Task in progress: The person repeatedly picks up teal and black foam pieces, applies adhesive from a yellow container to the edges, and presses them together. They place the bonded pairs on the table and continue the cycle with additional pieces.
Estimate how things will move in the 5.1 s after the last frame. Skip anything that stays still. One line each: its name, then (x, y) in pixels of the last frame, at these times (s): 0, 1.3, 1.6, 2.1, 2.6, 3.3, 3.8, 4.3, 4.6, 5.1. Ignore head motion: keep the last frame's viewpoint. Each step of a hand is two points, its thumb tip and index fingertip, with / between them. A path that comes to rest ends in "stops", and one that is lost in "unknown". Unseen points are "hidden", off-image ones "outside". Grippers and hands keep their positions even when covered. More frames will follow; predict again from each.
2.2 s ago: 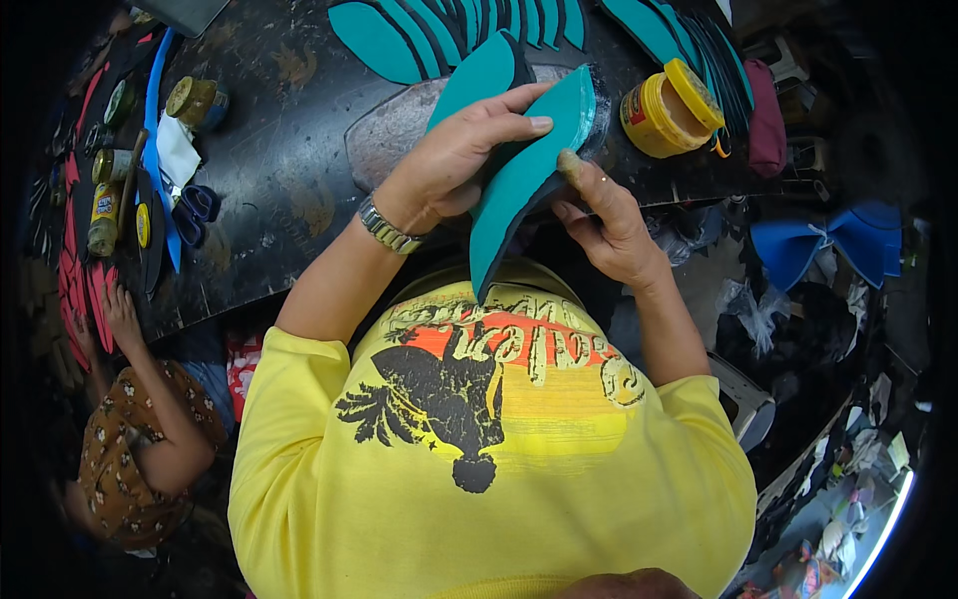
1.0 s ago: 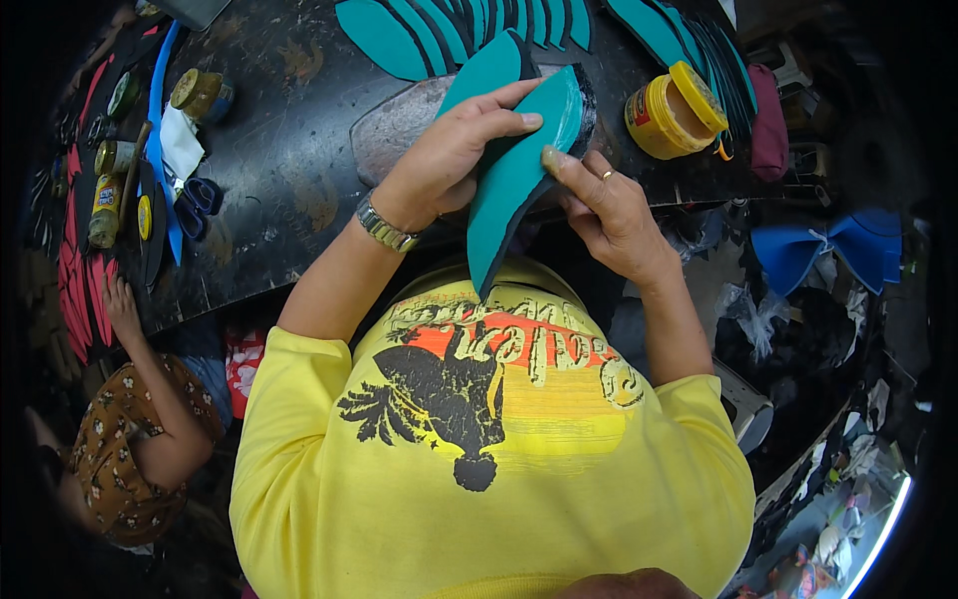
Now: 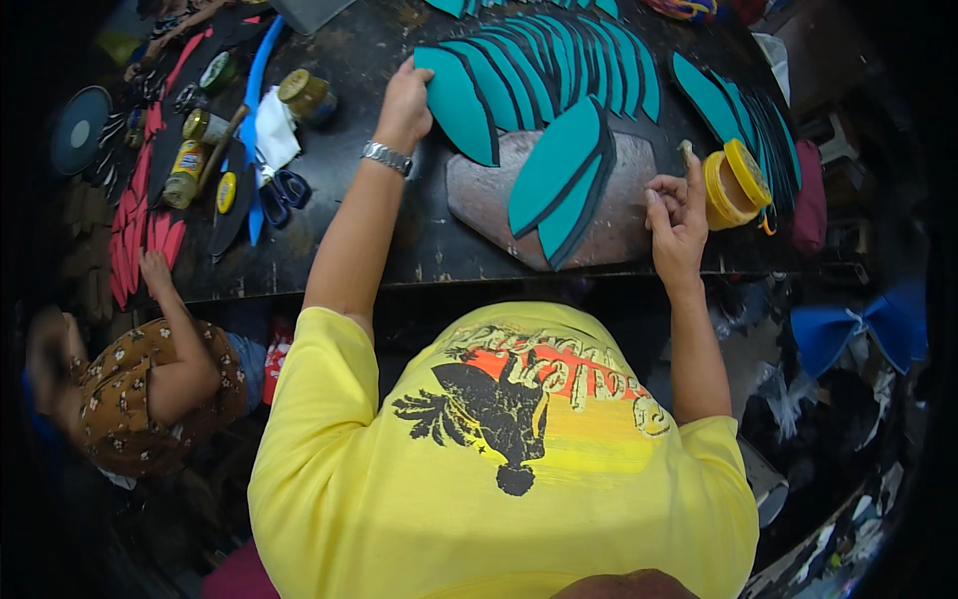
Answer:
teal and black foam piece: (457, 105) (455, 75) (450, 67) (446, 56) (479, 76) stops
teal and black foam piece: (557, 165) (557, 165) (557, 165) (557, 165) (564, 175) (620, 197) (633, 253) (610, 237) (601, 232) (602, 232)
left hand: (433, 63)/(433, 47) (478, 135)/(504, 103) (483, 128)/(503, 93) (473, 109)/(492, 77) (563, 145)/(544, 105) (601, 159)/(604, 126) (639, 226)/(660, 184) (615, 189)/(631, 161) stops
right hand: (649, 194)/(685, 147) (545, 123)/(519, 77) (538, 114)/(503, 70) (523, 104)/(494, 68) (690, 171)/(691, 153) (721, 230)/(745, 206) (698, 245)/(693, 187) (640, 269)/(632, 218) (683, 232)/(689, 187) (651, 233)/(650, 170)

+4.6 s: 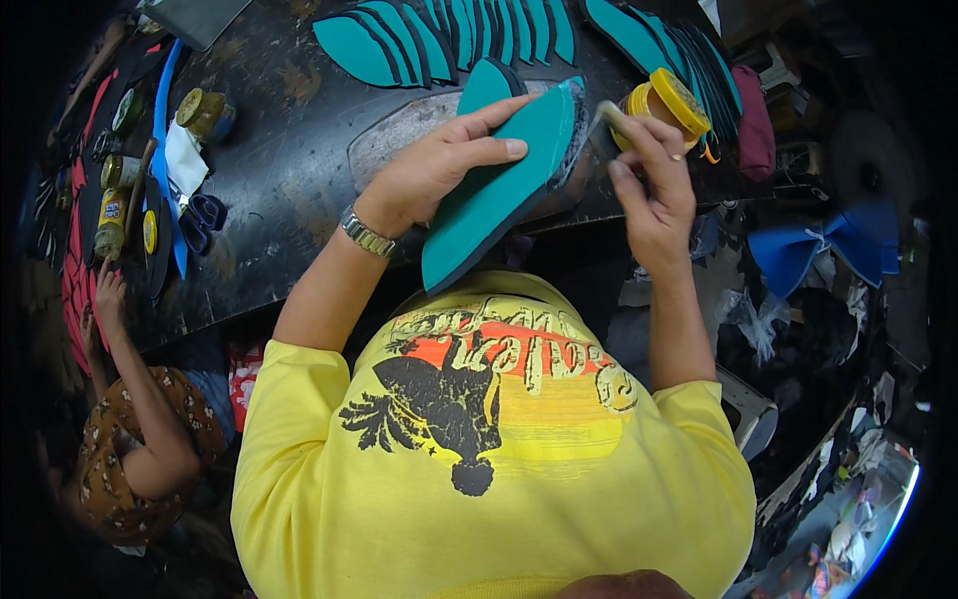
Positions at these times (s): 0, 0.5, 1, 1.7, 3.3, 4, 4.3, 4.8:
teal and black foam piece: (503, 187) (508, 190) (506, 186) (493, 189) (362, 66) (351, 64) stops
teal and black foam piece: (486, 90) (486, 90) (486, 90) (486, 90) (486, 90) (506, 109) (518, 130) (534, 198)
left hand: (523, 145)/(537, 104) (523, 144)/(541, 103) (518, 144)/(533, 101) (504, 142)/(524, 99) (332, 46)/(297, 20) (514, 128)/(496, 52) (508, 109)/(520, 96) (547, 172)/(571, 115)
right hand: (616, 172)/(614, 122) (581, 179)/(566, 111) (579, 185)/(555, 128) (562, 171)/(552, 89) (526, 125)/(552, 60) (647, 151)/(668, 127) (659, 169)/(680, 142) (632, 177)/(616, 113)

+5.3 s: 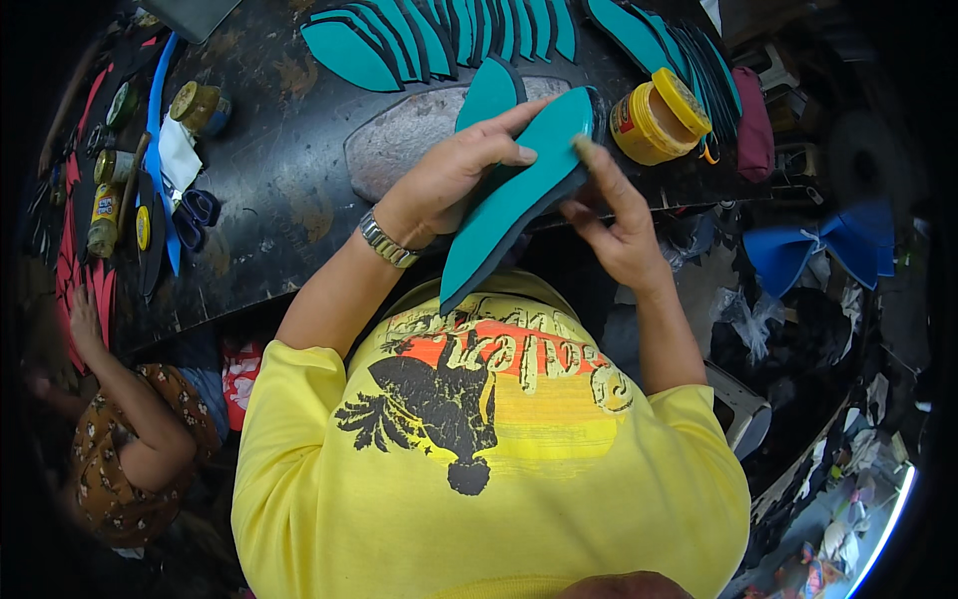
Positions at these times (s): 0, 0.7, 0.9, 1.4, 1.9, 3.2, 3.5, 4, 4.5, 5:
teal and black foam piece: (519, 192) (512, 201) (510, 199) (510, 197) (506, 182) (340, 66) stops
teal and black foam piece: (488, 94) (488, 94) (488, 94) (488, 94) (488, 94) (488, 94) (488, 94) (524, 121) (540, 178) (537, 214)
left hand: (530, 153)/(559, 103) (519, 158)/(540, 113) (517, 152)/(538, 111) (522, 171)/(549, 117) (509, 142)/(529, 91) (327, 54)/(277, 30) (393, 51)/(366, 4) (534, 129)/(517, 50) (544, 150)/(557, 118) (547, 175)/(571, 128)
right hand: (574, 209)/(570, 139) (610, 188)/(590, 146) (572, 210)/(540, 167) (581, 165)/(585, 102) (555, 202)/(536, 154) (527, 147)/(544, 86) (524, 151)/(532, 92) (647, 156)/(673, 134) (657, 192)/(666, 154) (601, 177)/(597, 109)

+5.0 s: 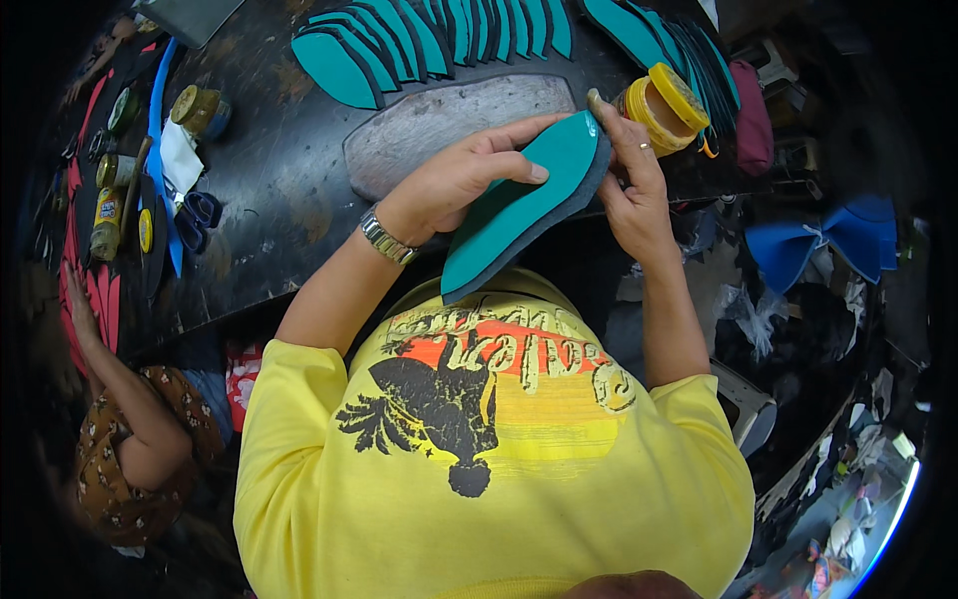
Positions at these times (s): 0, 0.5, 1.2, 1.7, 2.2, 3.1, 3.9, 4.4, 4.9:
teal and black foam piece: (527, 202) (513, 186) (505, 199) (503, 191) (544, 184) (504, 192) (502, 189) (503, 194) (310, 86)
left hand: (543, 170)/(567, 123) (529, 142)/(546, 102) (521, 170)/(547, 122) (510, 156)/(536, 115) (509, 168)/(539, 114) (522, 154)/(536, 108) (514, 141)/(536, 101) (516, 152)/(542, 108) (294, 55)/(263, 56)
right hand: (599, 171)/(592, 103) (572, 215)/(550, 172) (606, 156)/(583, 103) (554, 223)/(534, 178) (599, 157)/(603, 112) (660, 180)/(662, 143) (554, 209)/(532, 154) (552, 168)/(565, 87) (522, 146)/(532, 90)

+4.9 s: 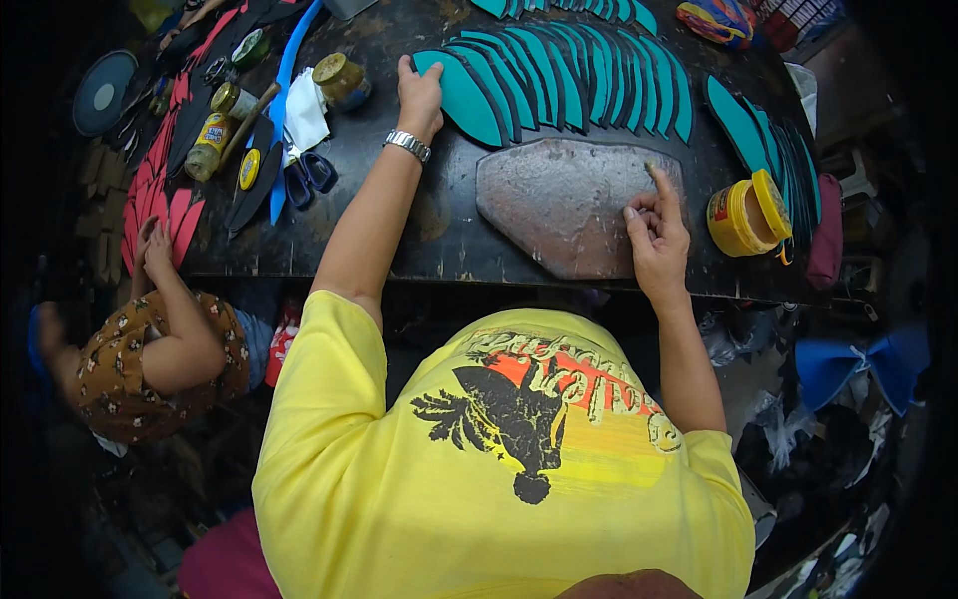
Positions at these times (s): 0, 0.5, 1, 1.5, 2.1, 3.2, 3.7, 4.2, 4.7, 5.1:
teal and black foam piece: (735, 124) (735, 124) (735, 124) (735, 124) (735, 108) (769, 104) (576, 182) (565, 213) (573, 212) (550, 226)
teal and black foam piece: hidden hidden hidden hidden hidden hidden (642, 188) (621, 187) (674, 183) (674, 183)
left hand: (440, 61)/(408, 50) (453, 67)/(412, 35) (609, 191)/(629, 171) (612, 203)/(628, 191) (617, 212)/(628, 201) (615, 212)/(629, 200) (527, 122)/(589, 122) (547, 225)/(550, 167) (543, 242)/(546, 176) (494, 250)/(481, 223)
right hand: (630, 213)/(651, 166) (622, 218)/(640, 169) (789, 189)/(831, 169) (739, 158)/(759, 96) (755, 150)/(736, 86) (774, 130)/(777, 81) (649, 152)/(586, 107) (646, 237)/(653, 168) (744, 268)/(765, 240) (740, 251)/(764, 231)

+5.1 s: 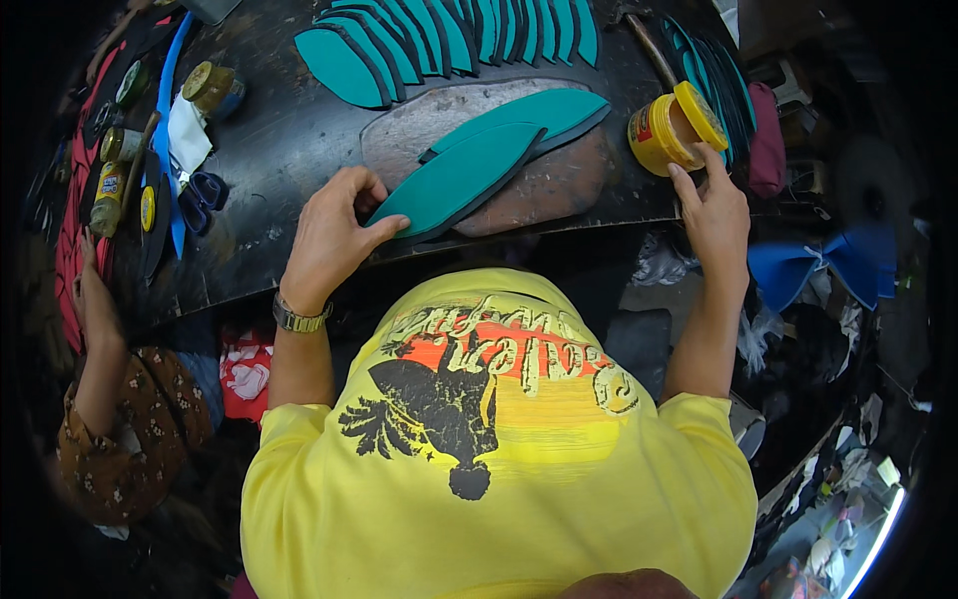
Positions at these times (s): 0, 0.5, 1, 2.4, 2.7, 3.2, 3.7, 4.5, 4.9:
teal and black foam piece: (454, 183) (533, 124) (545, 138) (523, 114) (514, 97) (507, 105) (512, 113) (515, 120) (485, 55)
left hand: (399, 223)/(379, 198) (514, 174)/(523, 128) (541, 172)/(549, 131) (518, 136)/(537, 118) (512, 125)/(524, 105) (521, 143)/(527, 125) (527, 141)/(536, 125) (524, 148)/(535, 140) (478, 67)/(484, 59)
right hand: (673, 170)/(696, 146) (673, 208)/(673, 160) (593, 194)/(582, 130) (589, 185)/(546, 151) (557, 236)/(514, 221) (668, 172)/(677, 137) (679, 204)/(686, 160) (555, 245)/(525, 207) (583, 161)/(598, 116)

